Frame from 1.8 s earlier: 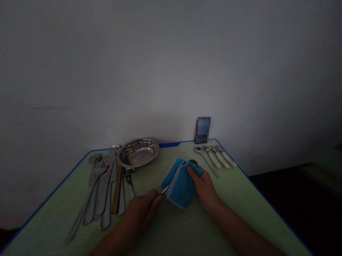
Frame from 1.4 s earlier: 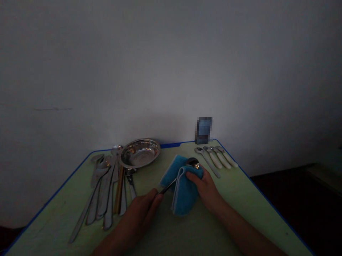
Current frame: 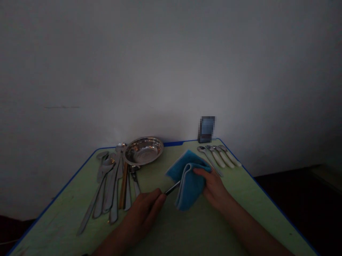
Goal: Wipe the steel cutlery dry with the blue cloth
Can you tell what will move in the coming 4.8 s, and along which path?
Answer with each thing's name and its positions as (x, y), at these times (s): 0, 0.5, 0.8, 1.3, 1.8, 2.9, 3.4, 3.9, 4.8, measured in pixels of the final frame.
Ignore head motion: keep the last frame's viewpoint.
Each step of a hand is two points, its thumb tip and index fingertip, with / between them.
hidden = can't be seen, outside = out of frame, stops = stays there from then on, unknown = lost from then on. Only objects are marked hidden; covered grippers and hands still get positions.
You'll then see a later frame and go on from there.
blue cloth: (189, 180) (187, 177) (189, 179) (185, 181) (191, 174) (187, 226) (199, 203) (192, 209) (185, 214)
steel spoon: (174, 186) (172, 187) (174, 187) (171, 194) (182, 189) hidden (177, 183) (173, 188) (167, 192)
left hand: (164, 197)/(160, 211) (165, 197)/(162, 209) (164, 196)/(159, 210) (167, 200)/(165, 212) (168, 209)/(169, 217) (165, 202)/(161, 209) (150, 180)/(147, 188) (156, 187)/(151, 195) (156, 188)/(152, 198)
right hand: (194, 168)/(193, 161) (196, 164)/(192, 162) (196, 165)/(193, 164) (195, 167)/(191, 172) (202, 160)/(198, 160) (177, 211)/(176, 208) (188, 189)/(188, 187) (182, 192)/(181, 192) (176, 195)/(179, 198)

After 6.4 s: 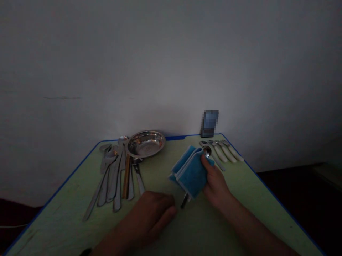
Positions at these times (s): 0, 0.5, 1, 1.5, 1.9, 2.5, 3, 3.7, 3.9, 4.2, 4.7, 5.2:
blue cloth: (190, 171) (193, 171) (191, 179) (190, 180) (191, 182) (188, 186) (189, 181) (176, 207) stops
steel spoon: (194, 179) (178, 189) (170, 171) (174, 182) (173, 180) (171, 181) (157, 160) (200, 163) (207, 152) (203, 154) (203, 160) (202, 158)
left hand: (177, 207)/(171, 218) (173, 200)/(163, 217) (153, 173)/(148, 185) (165, 191)/(162, 201) (163, 187)/(158, 200) (163, 188)/(158, 200) (150, 171)/(149, 183) (171, 184)/(172, 190) (174, 188)/(175, 191) stops
right hand: (201, 155)/(197, 158) (202, 155)/(200, 155) (193, 160)/(192, 159) (193, 160)/(190, 159) (192, 160)/(189, 163) (189, 164)/(189, 169) (194, 159)/(190, 160) (201, 154)/(195, 163) (206, 154)/(206, 159) (206, 161)/(200, 155) (210, 165)/(205, 163) (212, 168)/(202, 163)

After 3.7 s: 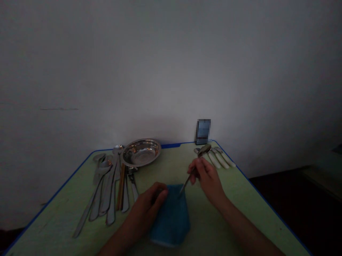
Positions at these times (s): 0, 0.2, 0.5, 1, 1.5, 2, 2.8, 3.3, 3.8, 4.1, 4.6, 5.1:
blue cloth: (172, 216) (173, 216) (173, 216) (173, 216) (173, 216) (173, 216) (174, 215) (168, 203) (170, 193) (169, 191) (175, 179) (199, 150)
steel spoon: (193, 171) (201, 159) (197, 162) (198, 168) (197, 166) (196, 160) (198, 154) (202, 160) stops
long steel spoon: (94, 197) (94, 197) (94, 197) (94, 197) (94, 197) (94, 197) (94, 197) (94, 197) (94, 197) (85, 213) (109, 200) (160, 202)
left hand: (167, 193)/(168, 198) (169, 197)/(170, 200) (169, 199)/(170, 200) (168, 199)/(169, 200) (168, 199)/(170, 200) (169, 198)/(170, 200) (164, 196)/(166, 196) (116, 178)/(110, 170) (101, 189)/(93, 195) (98, 192)/(88, 207) (126, 174)/(123, 194) (169, 184)/(174, 187)
right hand: (195, 162)/(189, 171) (200, 161)/(200, 167) (200, 168)/(195, 163) (204, 172)/(200, 170) (206, 175)/(197, 170) (196, 174)/(196, 164) (190, 169)/(191, 160) (170, 193)/(169, 179) (173, 182)/(173, 173) (175, 179)/(174, 174) (186, 166)/(187, 165) (206, 155)/(207, 150)

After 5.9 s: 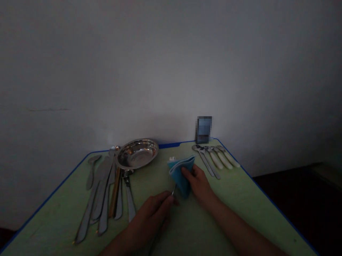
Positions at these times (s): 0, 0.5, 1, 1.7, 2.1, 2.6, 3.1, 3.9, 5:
blue cloth: (181, 175) (188, 163) (182, 173) (189, 167) (189, 171) (187, 171) (187, 170) (188, 173) (191, 166)
long steel spoon: (169, 203) (173, 195) (174, 190) (174, 190) (176, 197) (177, 194) (177, 196) (177, 192) (179, 197)
left hand: (174, 199)/(176, 211) (173, 202)/(173, 220) (171, 197)/(174, 209) (171, 202)/(176, 203) (169, 212)/(175, 210) (168, 211)/(174, 211) (168, 210)/(173, 211) (167, 208)/(172, 210) (172, 219)/(176, 220)
right hand: (183, 167)/(181, 166) (191, 161)/(191, 155) (190, 170)/(189, 165) (196, 160)/(198, 149) (196, 159)/(193, 164) (192, 165)/(193, 157) (199, 159)/(193, 162) (193, 171)/(192, 162) (201, 158)/(195, 157)

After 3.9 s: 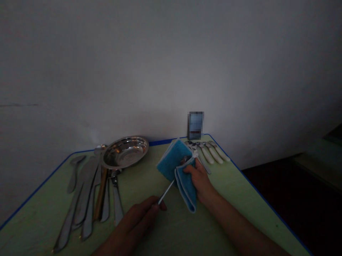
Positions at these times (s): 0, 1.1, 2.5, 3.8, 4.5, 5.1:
blue cloth: (179, 171) (183, 164) (187, 164) (186, 165) (185, 166) (183, 167)
long steel spoon: (167, 191) (169, 196) (170, 192) (169, 198) (168, 197) (169, 201)
left hand: (157, 208)/(163, 209) (162, 219)/(167, 219) (160, 214)/(165, 214) (156, 219)/(163, 216) (155, 218)/(161, 208) (162, 219)/(161, 228)
right hand: (184, 168)/(184, 160) (192, 155)/(187, 154) (197, 155)/(192, 152) (194, 156)/(191, 155) (191, 157)/(189, 155) (189, 161)/(190, 155)

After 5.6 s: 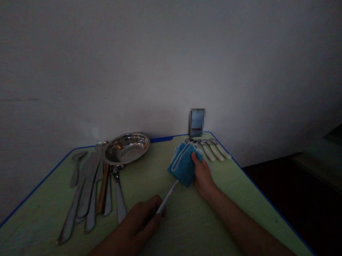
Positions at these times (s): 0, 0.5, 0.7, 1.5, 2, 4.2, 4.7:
left hand: (162, 216)/(162, 221) (164, 214)/(160, 224) (165, 213)/(161, 225) (166, 206)/(165, 217) (167, 213)/(168, 222) (161, 205)/(153, 228) (161, 210)/(154, 231)
right hand: (193, 153)/(188, 151) (186, 158)/(183, 156) (189, 155)/(185, 153) (190, 155)/(187, 152) (192, 153)/(189, 152) unknown

